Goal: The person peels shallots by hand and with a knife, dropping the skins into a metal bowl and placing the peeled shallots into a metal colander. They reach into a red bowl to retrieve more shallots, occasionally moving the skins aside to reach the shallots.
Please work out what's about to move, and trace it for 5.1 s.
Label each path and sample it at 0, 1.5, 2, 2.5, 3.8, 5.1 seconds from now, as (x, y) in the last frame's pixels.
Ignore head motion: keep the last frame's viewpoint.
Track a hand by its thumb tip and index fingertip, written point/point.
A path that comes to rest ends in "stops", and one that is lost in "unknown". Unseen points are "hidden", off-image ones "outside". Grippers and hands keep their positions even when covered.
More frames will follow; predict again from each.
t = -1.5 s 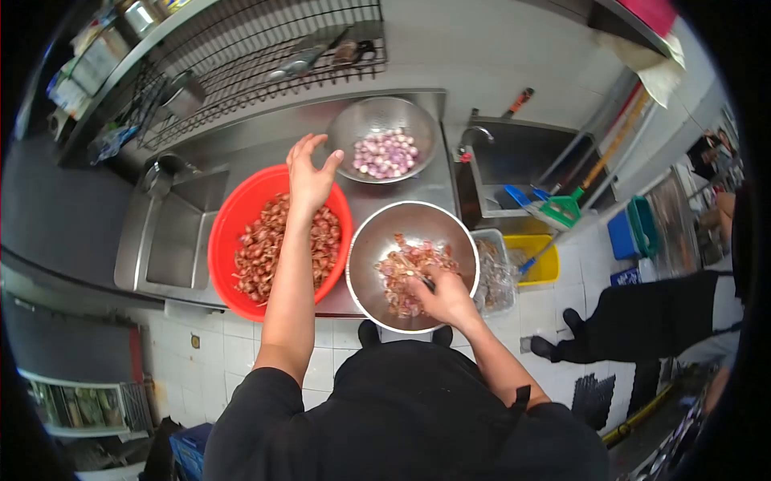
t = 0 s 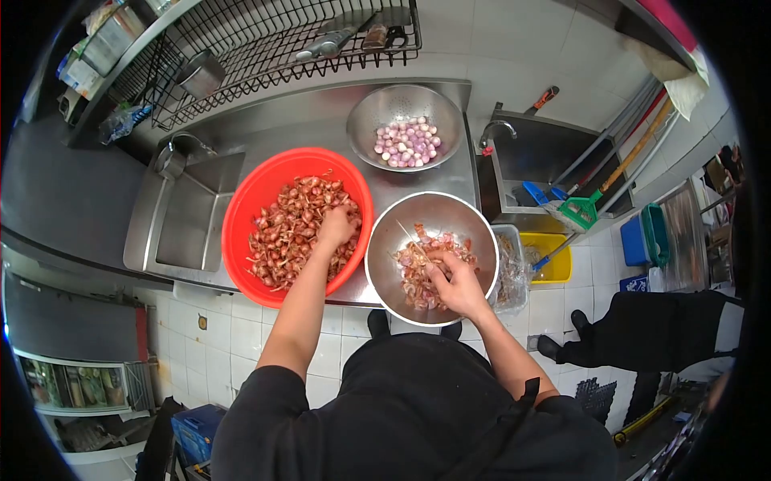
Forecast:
paring knife with black handle: (422, 251) (435, 221) (426, 248) (419, 226) (418, 237) (426, 225)
left hand: (357, 216)/(351, 212) (404, 235)/(412, 221) (405, 237)/(407, 223) (422, 245)/(413, 229) (410, 237)/(410, 218) (402, 233)/(411, 216)
right hand: (429, 264)/(429, 252) (451, 240)/(438, 228) (436, 265)/(436, 235) (434, 256)/(433, 229) (433, 253)/(429, 225) (441, 242)/(431, 223)

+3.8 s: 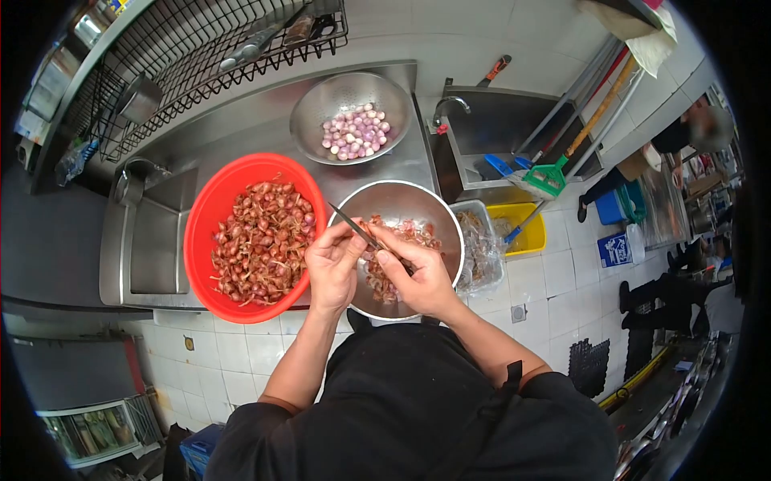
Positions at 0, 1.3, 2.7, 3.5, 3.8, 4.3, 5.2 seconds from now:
paring knife with black handle: (365, 236) (373, 221) (360, 234) (367, 240) (383, 215) (394, 235) (356, 236)
left hand: (358, 236)/(356, 216) (348, 233)/(356, 214) (359, 243)/(352, 219) (358, 241)/(352, 219) (350, 234)/(351, 212) (307, 139)/(298, 133) (320, 222)/(317, 205)
right hand: (383, 251)/(376, 221) (391, 238)/(378, 218) (382, 252)/(370, 224) (380, 251)/(372, 221) (395, 239)/(385, 217) (388, 249)/(396, 247) (377, 257)/(371, 231)

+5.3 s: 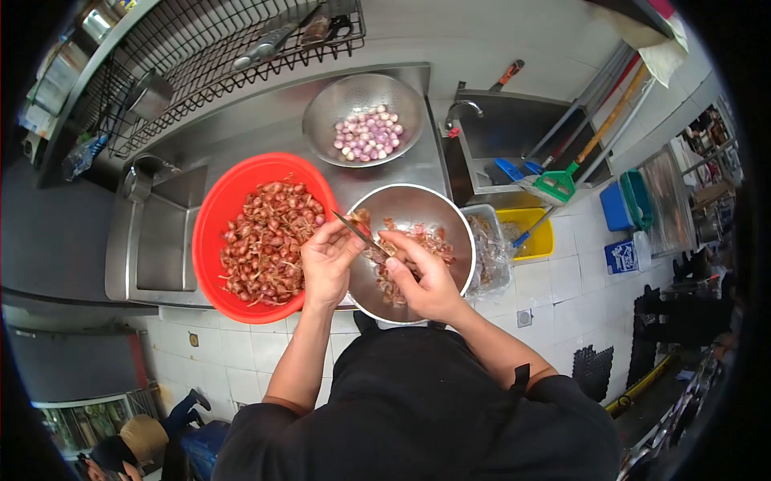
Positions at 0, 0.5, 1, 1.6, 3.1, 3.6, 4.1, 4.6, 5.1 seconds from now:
paring knife with black handle: (370, 243) (379, 238) (396, 228) (403, 239) (421, 214) (377, 249) (378, 247) (388, 223) (379, 255)
small shallot: (358, 227) (381, 246) (386, 248) (367, 239) (365, 236) (374, 241) stops
left hand: (358, 234)/(352, 214) (385, 250)/(379, 232) (378, 251)/(380, 227) (351, 237)/(363, 222) (348, 234)/(362, 219) (369, 245)/(371, 225) (367, 246)/(365, 225) (363, 246)/(367, 220) (373, 250)/(369, 225)
right hand: (390, 261)/(384, 232) (400, 253)/(394, 227) (414, 240)/(394, 231) (420, 248)/(418, 233) (426, 234)/(419, 220) (395, 263)/(389, 233) (399, 261)/(387, 238) (406, 246)/(395, 225) (398, 269)/(387, 236)

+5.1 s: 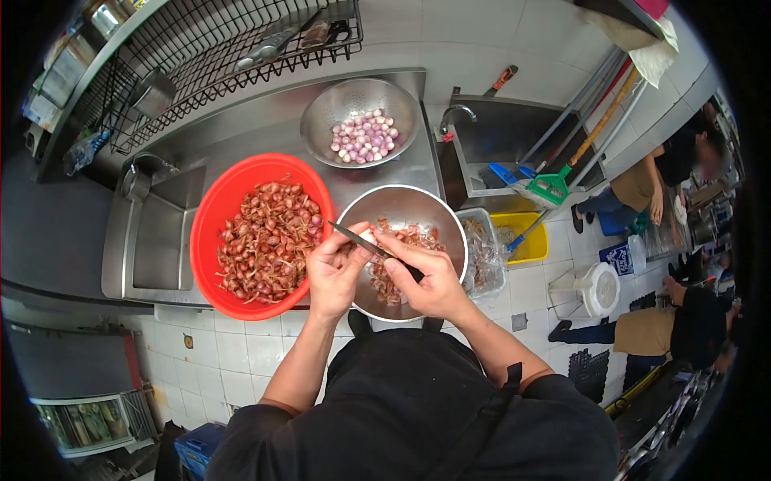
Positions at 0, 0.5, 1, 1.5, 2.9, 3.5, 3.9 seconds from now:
paring knife with black handle: (372, 248) (372, 250) (385, 219) (368, 258) (367, 243) (368, 243) (406, 224)
small shallot: (366, 239) (367, 241) (363, 244) (365, 250) (367, 255) (369, 257) (360, 253)
left hand: (366, 244)/(363, 220) (366, 249)/(362, 225) (357, 247)/(362, 221) (367, 260)/(357, 233) (364, 258)/(362, 234) (369, 265)/(361, 232) (361, 262)/(350, 228)
right hand: (391, 262)/(380, 229) (394, 261)/(383, 232) (405, 243)/(395, 226) (389, 271)/(378, 239) (389, 262)/(377, 240) (393, 262)/(380, 242) (415, 237)/(408, 221)

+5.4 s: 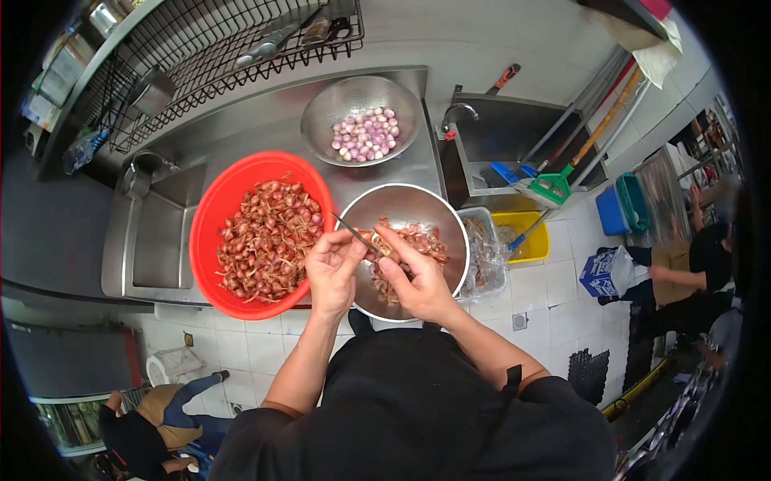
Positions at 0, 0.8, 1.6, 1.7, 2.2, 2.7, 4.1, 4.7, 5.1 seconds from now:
paring knife with black handle: (365, 243) (390, 228) (385, 252) (382, 250) (388, 228) (399, 231) (377, 238) (371, 245) (382, 229)
small shallot: (363, 239) (381, 241) (368, 252) (371, 251) (377, 241) (364, 238) (367, 238) (366, 237) (372, 242)
left hand: (360, 242)/(354, 230) (367, 243)/(373, 223) (368, 248)/(365, 229) (369, 248)/(367, 229) (364, 243)/(368, 225) (351, 237)/(363, 221) (364, 243)/(361, 225) (368, 246)/(361, 228) (364, 245)/(368, 223)
right hand: (383, 265)/(378, 233) (405, 247)/(396, 229) (405, 266)/(403, 236) (398, 266)/(394, 232) (403, 249)/(391, 237) (417, 248)/(414, 234) (397, 259)/(389, 233) (388, 263)/(380, 232) (400, 250)/(389, 231)

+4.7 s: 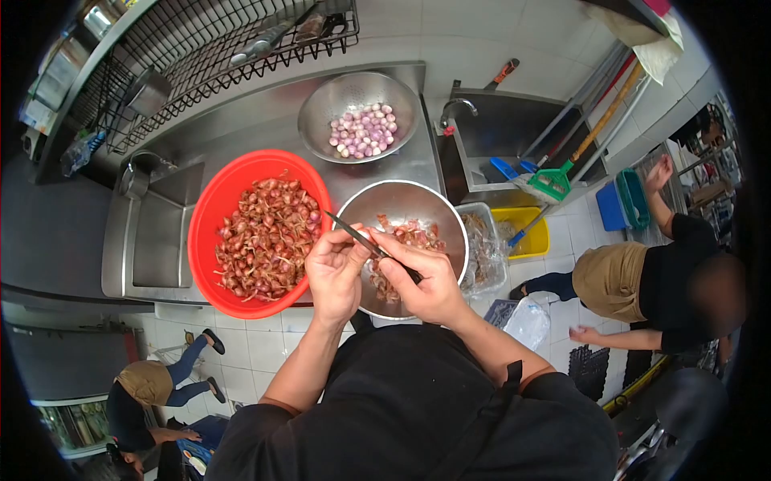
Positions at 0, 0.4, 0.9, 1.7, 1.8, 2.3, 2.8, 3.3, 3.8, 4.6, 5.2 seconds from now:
paring knife with black handle: (367, 244) (379, 228) (384, 211) (356, 231) (355, 225) (374, 217) (355, 241) (382, 208) (407, 229) (389, 251) (357, 243)
small shallot: (363, 236) (368, 240) (361, 238) (350, 240) (351, 237) (350, 237) (351, 246) (349, 245) hidden hidden hidden
small shallot: hidden hidden hidden hidden hidden hidden hidden hidden hidden (276, 236) (348, 237)
left hand: (364, 245)/(357, 227) (361, 244)/(365, 221) (361, 243)/(358, 217) (351, 248)/(347, 226) (348, 244)/(347, 223) (342, 242)/(347, 221) (351, 247)/(348, 224) (341, 248)/(345, 227) (317, 147)/(308, 131) (271, 236)/(269, 221) (341, 235)/(336, 223)
right hand: (385, 262)/(377, 231) (397, 249)/(385, 229) (399, 237)/(390, 219) (377, 250)/(365, 228) (380, 245)/(368, 223) (388, 239)/(379, 217) (373, 257)/(362, 230) (398, 234)/(389, 214) (400, 238)/(406, 236) (390, 261)/(391, 247) (374, 259)/(366, 233)

